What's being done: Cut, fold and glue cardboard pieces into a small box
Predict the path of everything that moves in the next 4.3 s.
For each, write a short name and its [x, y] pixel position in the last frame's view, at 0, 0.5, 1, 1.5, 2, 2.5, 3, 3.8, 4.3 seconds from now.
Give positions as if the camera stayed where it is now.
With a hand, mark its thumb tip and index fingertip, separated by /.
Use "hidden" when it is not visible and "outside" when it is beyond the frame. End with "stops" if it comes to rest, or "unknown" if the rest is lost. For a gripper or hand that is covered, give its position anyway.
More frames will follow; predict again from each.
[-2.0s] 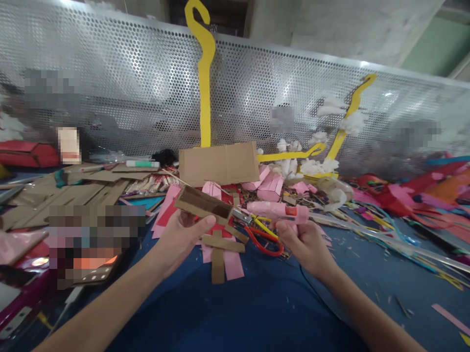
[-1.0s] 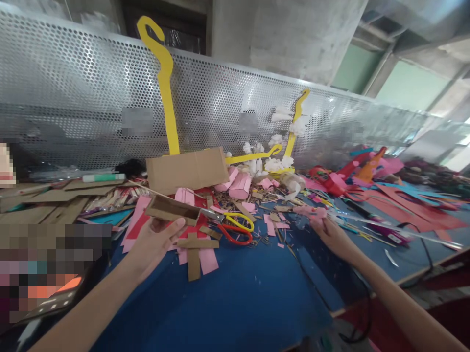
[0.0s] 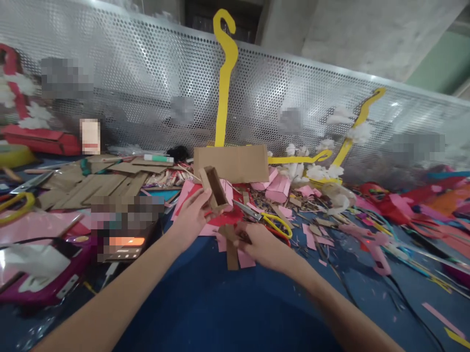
hexagonal cardboard box: [214, 189] [223, 199] [244, 221] [245, 224] stops
narrow cardboard strip: [231, 236] [260, 216] [257, 225] [254, 227] [253, 226] [252, 225] [253, 225] [253, 224] [250, 227]
left hand: [214, 189]/[217, 190] [223, 198]/[227, 198] [244, 223]/[245, 212] [248, 226]/[247, 213] [247, 226]/[247, 213] [248, 226]/[248, 213] [249, 228]/[250, 213] [248, 232]/[249, 211] [241, 217]/[247, 205]
right hand: [237, 240]/[236, 243] [262, 213]/[258, 217] [261, 222]/[266, 236] [257, 223]/[264, 237] [255, 223]/[263, 237] [256, 221]/[264, 236] [256, 221]/[264, 235] [258, 219]/[262, 236] [253, 225]/[258, 237]

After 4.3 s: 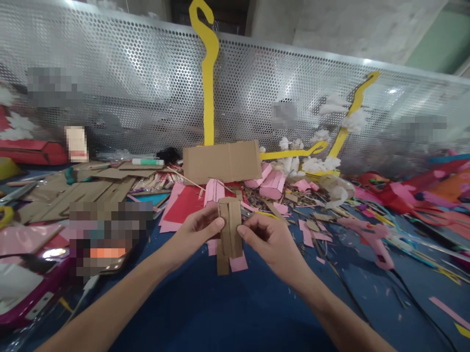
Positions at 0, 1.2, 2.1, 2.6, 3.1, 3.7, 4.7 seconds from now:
hexagonal cardboard box: [231, 227] [234, 230] [235, 230] [234, 218] [234, 218] [222, 220] [225, 223]
left hand: [225, 218]/[234, 205] [232, 235]/[238, 210] [232, 237]/[236, 210] [229, 233]/[233, 203] [228, 234]/[234, 205] [215, 203]/[227, 209] [225, 221]/[231, 223]
right hand: [239, 226]/[244, 238] [246, 224]/[250, 235] [245, 225]/[249, 236] [245, 226]/[246, 235] [245, 226]/[246, 236] [250, 219]/[243, 216] [239, 235]/[229, 225]

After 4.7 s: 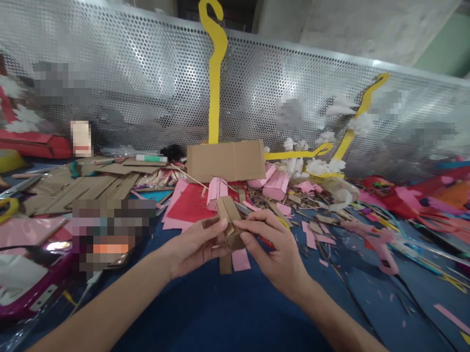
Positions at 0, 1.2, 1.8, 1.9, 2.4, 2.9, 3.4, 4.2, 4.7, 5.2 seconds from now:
hexagonal cardboard box: [231, 222] [230, 216] [231, 220] [233, 224] [239, 228] [228, 221] [231, 230] [231, 232] [234, 234] [237, 233]
left hand: [230, 220]/[236, 222] [232, 226]/[234, 212] [229, 215]/[237, 210] [233, 222]/[237, 207] [237, 234]/[240, 209] [224, 207]/[236, 215] [225, 212]/[235, 220] [225, 210]/[239, 222] [228, 212]/[240, 228] [228, 210]/[235, 217]
right hand: [245, 235]/[234, 225] [235, 246]/[238, 209] [246, 235]/[241, 212] [252, 226]/[245, 218] [251, 224]/[252, 232] [254, 221]/[249, 217] [246, 230]/[240, 224] [226, 254]/[231, 218] [232, 246]/[233, 220] [232, 244]/[237, 219]

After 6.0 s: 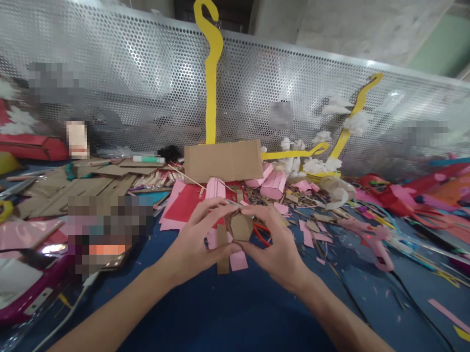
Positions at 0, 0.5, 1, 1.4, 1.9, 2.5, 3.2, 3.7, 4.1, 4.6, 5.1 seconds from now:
hexagonal cardboard box: [241, 227] [239, 232] [240, 234] [239, 235] [236, 237] [236, 225] [231, 227] [232, 223] [232, 222] [234, 220] [236, 217]
left hand: [238, 246]/[238, 208] [231, 239]/[240, 213] [231, 239]/[239, 219] [233, 243]/[238, 220] [231, 244]/[236, 225] [220, 216]/[216, 198] [223, 214]/[223, 205] [227, 217]/[226, 201] [226, 218]/[225, 202] [227, 220]/[226, 202] [230, 227]/[228, 206]
right hand: [238, 236]/[242, 214] [237, 242]/[242, 220] [234, 245]/[241, 222] [233, 247]/[240, 222] [231, 249]/[237, 226] [238, 243]/[238, 227] [232, 252]/[231, 229] [239, 237]/[236, 208] [240, 238]/[235, 209] [246, 230]/[242, 214] [247, 228]/[248, 231]

